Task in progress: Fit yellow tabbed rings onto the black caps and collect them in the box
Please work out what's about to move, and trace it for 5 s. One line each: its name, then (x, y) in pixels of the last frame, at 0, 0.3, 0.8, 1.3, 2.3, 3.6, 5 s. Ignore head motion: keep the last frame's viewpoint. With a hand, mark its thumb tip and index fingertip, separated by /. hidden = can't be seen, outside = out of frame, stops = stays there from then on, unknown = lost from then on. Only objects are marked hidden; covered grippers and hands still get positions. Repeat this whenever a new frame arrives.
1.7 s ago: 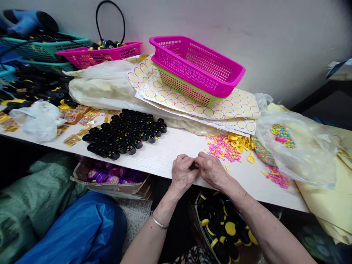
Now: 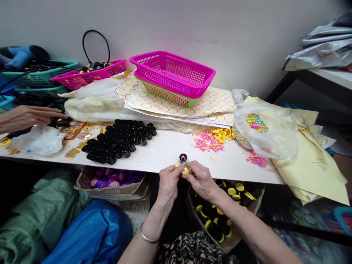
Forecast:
black cap: (183, 158) (183, 158) (184, 159) (185, 163) (193, 166) (226, 226) (223, 237)
yellow tabbed ring: (186, 170) (184, 154) (184, 155) (186, 158) (196, 167) (230, 229) (227, 240)
left hand: (186, 164)/(184, 171) (176, 155)/(175, 157) (184, 153)/(184, 157) (186, 152)/(185, 157) (197, 171)/(193, 161) (234, 239)/(237, 212) (230, 247)/(231, 224)
right hand: (185, 175)/(181, 169) (183, 159)/(184, 160) (182, 159)/(183, 157) (185, 152)/(185, 157) (201, 164)/(197, 160) (237, 222)/(224, 209) (224, 248)/(216, 226)

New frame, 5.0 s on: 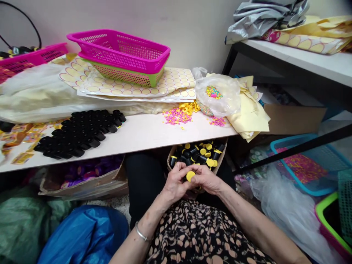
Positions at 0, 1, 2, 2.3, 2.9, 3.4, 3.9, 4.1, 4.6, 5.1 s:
black cap: hidden hidden (145, 134) (152, 136) (150, 136) (152, 134) (151, 134) (152, 134) (152, 135) (150, 137)
left hand: (197, 184)/(197, 170) (117, 128)/(110, 134) (146, 136)/(144, 133) (153, 139)/(153, 135) (157, 137)/(152, 132) (156, 138)/(153, 133) (156, 137)/(153, 132) (156, 137)/(153, 133) (156, 137)/(154, 133) (153, 139)/(154, 134)
right hand: (191, 184)/(186, 174) (186, 129)/(183, 130) (186, 129)/(184, 129) (184, 130)/(183, 133) (186, 129)/(184, 132) (189, 130)/(188, 129) (186, 129)/(186, 133) (187, 129)/(185, 132) (186, 129)/(184, 132) (152, 133)/(151, 137)

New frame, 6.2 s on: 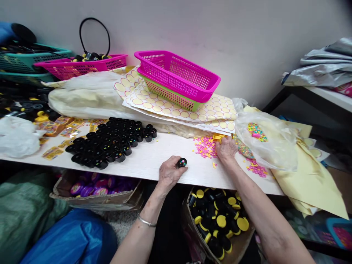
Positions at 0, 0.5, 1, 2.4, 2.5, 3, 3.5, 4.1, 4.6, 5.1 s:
black cap: (182, 162) (183, 165) (183, 165) (183, 166) (182, 165) (190, 206) (200, 221) (209, 233) hidden hidden
yellow tabbed ring: hidden (202, 168) (183, 174) (183, 164) (183, 163) (189, 202) (210, 224) (209, 230) hidden hidden
left hand: (185, 169)/(184, 163) (176, 168)/(177, 165) (181, 168)/(181, 177) (184, 157)/(185, 161) (189, 168)/(187, 162) (195, 211)/(195, 198) (211, 234)/(213, 224) (210, 236)/(211, 228) (202, 223)/(200, 220) (199, 233)/(199, 236)
right hand: (219, 142)/(221, 142) (203, 166)/(204, 160) (183, 179)/(180, 173) (183, 157)/(183, 161) (183, 157)/(183, 163) (202, 209)/(189, 192) (203, 236)/(200, 212) (222, 236)/(220, 217) (238, 236)/(234, 225) (214, 263)/(216, 258)

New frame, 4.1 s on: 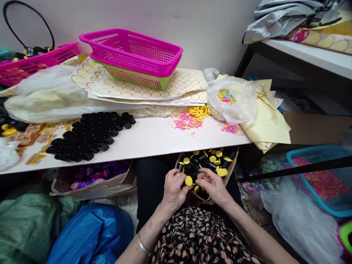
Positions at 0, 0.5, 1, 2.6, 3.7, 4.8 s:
black cap: hidden hidden hidden hidden (92, 149) (168, 139)
cardboard box of black and yellow caps: (206, 172) (204, 174) (200, 171) (190, 175) stops
left hand: (190, 184)/(190, 179) (186, 179)/(184, 178) (184, 187)/(185, 188) outside/(20, 208) (103, 149)/(95, 148) (171, 143)/(169, 136)
right hand: (198, 181)/(199, 171) (215, 180)/(213, 175) (200, 203)/(202, 200) (174, 166)/(161, 175) (199, 132)/(195, 132) (199, 133)/(198, 135)

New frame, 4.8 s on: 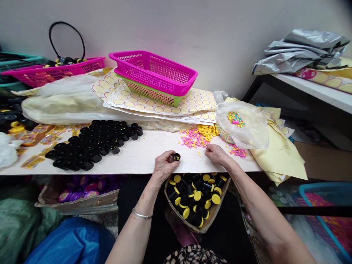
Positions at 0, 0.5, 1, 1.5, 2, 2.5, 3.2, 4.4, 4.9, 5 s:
left hand: (179, 162)/(176, 153) (182, 163)/(179, 156) (178, 164)/(180, 160) (178, 164)/(181, 159) (179, 164)/(180, 162) (178, 163)/(179, 160) (182, 165)/(174, 150) (172, 153)/(174, 154) (177, 154)/(179, 156) (178, 154)/(180, 155)
right hand: (208, 153)/(206, 155) (205, 154)/(204, 156) (179, 157)/(178, 162) (179, 158)/(177, 163) (179, 157)/(178, 160) (177, 161)/(175, 163) (211, 131)/(210, 132) (177, 160)/(180, 159) (176, 156)/(178, 154) (178, 152)/(178, 155)

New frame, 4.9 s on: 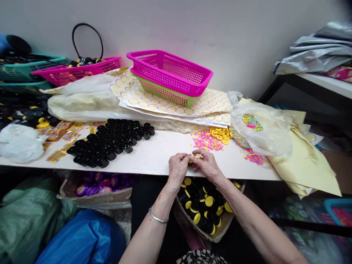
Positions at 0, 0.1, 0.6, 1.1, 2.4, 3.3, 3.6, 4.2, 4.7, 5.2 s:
black cap: (193, 161) (191, 164) (192, 162) (207, 193) hidden hidden hidden hidden hidden hidden
yellow tabbed ring: (195, 156) (192, 161) (193, 159) (207, 190) (228, 236) hidden hidden hidden hidden hidden
black cap: hidden hidden hidden hidden hidden hidden (156, 151) (188, 157) stops
left hand: (191, 155)/(193, 157) (191, 155)/(193, 157) (192, 152)/(192, 156) (216, 201)/(211, 186) (230, 245)/(232, 245) (133, 147)/(126, 151) (160, 152)/(155, 147) (188, 162)/(189, 153) (191, 161)/(187, 151) (192, 162)/(191, 159)
right hand: (191, 158)/(192, 155) (192, 154)/(192, 156) (192, 154)/(194, 156) (229, 187)/(212, 183) (228, 253)/(222, 236) (217, 181)/(212, 176) (225, 151)/(221, 149) (218, 154)/(215, 156) (219, 156)/(217, 158) (192, 155)/(190, 158)

